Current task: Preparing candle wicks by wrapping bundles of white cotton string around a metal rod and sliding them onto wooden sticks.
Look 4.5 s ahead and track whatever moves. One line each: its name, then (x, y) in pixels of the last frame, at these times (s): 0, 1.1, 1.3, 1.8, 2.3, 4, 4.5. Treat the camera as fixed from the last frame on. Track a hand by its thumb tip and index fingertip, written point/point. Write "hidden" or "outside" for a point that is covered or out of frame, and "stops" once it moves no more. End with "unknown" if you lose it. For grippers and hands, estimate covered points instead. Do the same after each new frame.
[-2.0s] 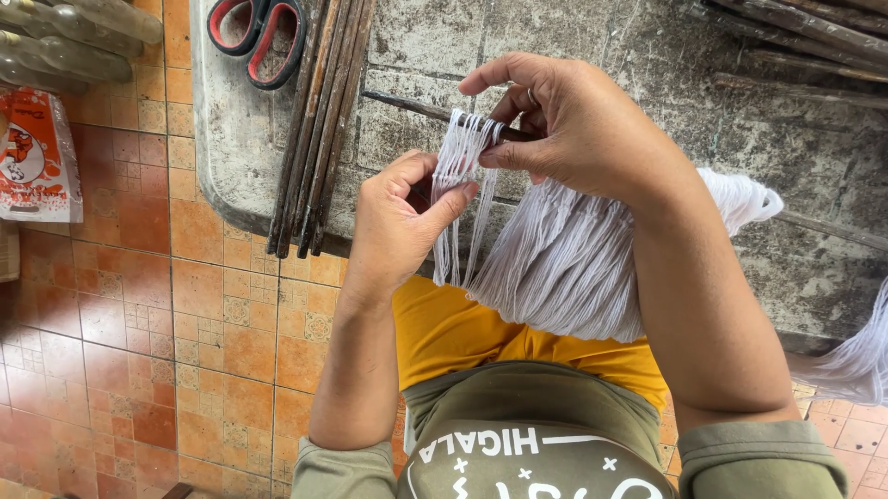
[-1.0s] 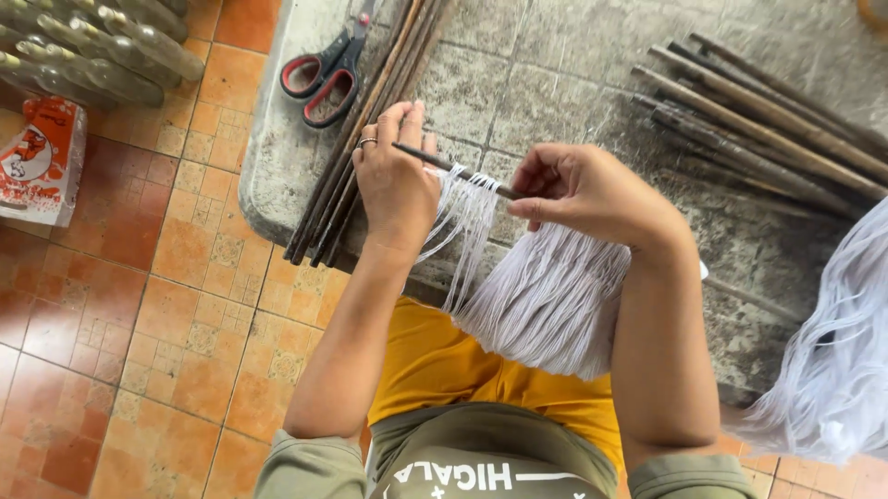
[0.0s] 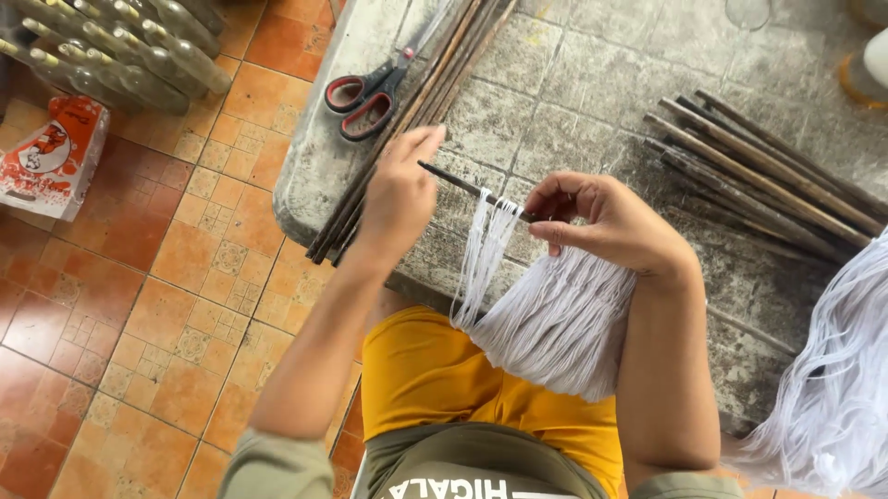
large bundle of white cotton string: (562, 316) (545, 320) (548, 318) (549, 315) (558, 332) (579, 324) (568, 318)
small bundle of white wicks: (481, 259) (475, 263) (478, 261) (482, 261) (392, 233) (823, 324) (823, 324)
wooden stick: (419, 122) (228, 285) (251, 269) (303, 267) (362, 42) outside outside
left hand: (430, 170)/(443, 137) (280, 281)/(270, 266) (290, 261)/(287, 251) (364, 254)/(375, 237) (349, 121)/(337, 109) (555, 204)/(561, 187) (523, 221)/(518, 215)
right hand: (527, 238)/(524, 219) (518, 236)/(501, 213) (519, 234)/(506, 211) (524, 233)/(505, 207) (534, 233)/(506, 200) outside/(670, 488) (558, 315)/(564, 285)

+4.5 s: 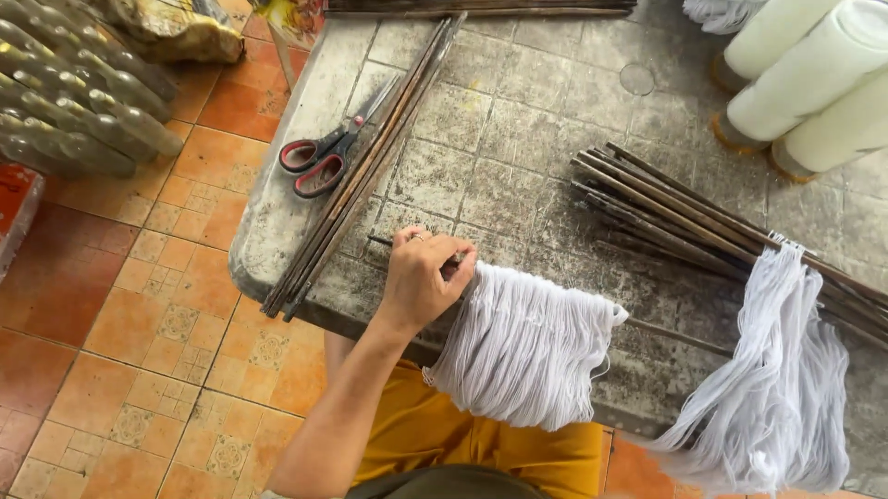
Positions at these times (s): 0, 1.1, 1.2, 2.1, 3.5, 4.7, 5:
metal rod: (541, 292) (514, 285) (499, 280) (476, 289) (543, 281) (534, 278) (534, 284)
large bundle of white cotton string: (527, 344) (504, 335) (497, 334) (498, 340) (511, 334) (507, 340) (503, 342)
small bundle of white wicks: (749, 340) (749, 340) (749, 340) (768, 371) (745, 370) stops
left hand: (478, 258)/(474, 253) (411, 243)/(441, 262) (393, 239)/(421, 259) (361, 260)/(389, 274) (466, 275)/(454, 269) (416, 277)/(423, 268) (429, 327)/(440, 324)
right hand: (517, 340)/(520, 313) (471, 254)/(475, 260) (486, 233)/(484, 230) (757, 489)/(745, 470) (485, 275)/(479, 249) (466, 284)/(447, 254) (446, 278)/(439, 260)

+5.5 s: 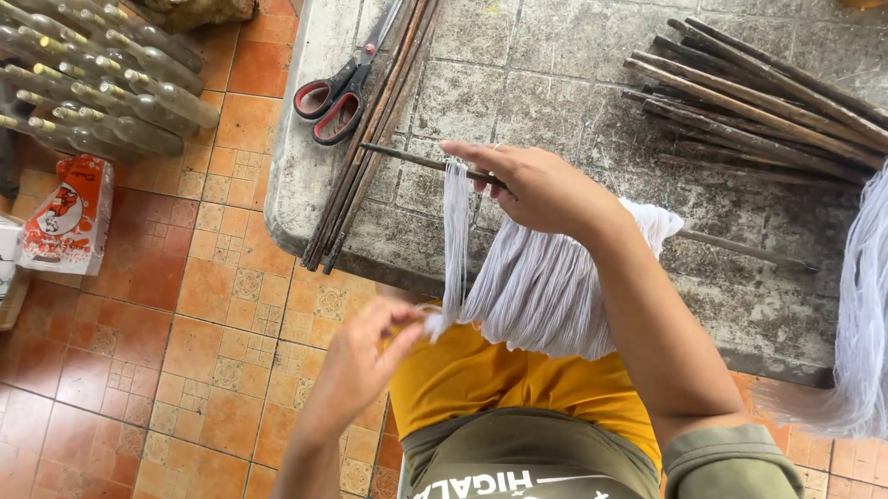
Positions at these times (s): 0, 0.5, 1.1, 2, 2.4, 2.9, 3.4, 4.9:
large bundle of white cotton string: (552, 281) (548, 280) (538, 272) (545, 270) stops
left hand: (418, 329)/(423, 321) (466, 295)/(487, 302) (470, 226)/(449, 190) (463, 213)/(464, 214) (461, 217)/(448, 216) (461, 207)/(461, 211) (463, 208)/(457, 210) (471, 210)/(465, 212)
right hand: (510, 186)/(442, 145) (486, 169)/(465, 180) (469, 200)/(462, 174) (472, 198)/(464, 165) stops

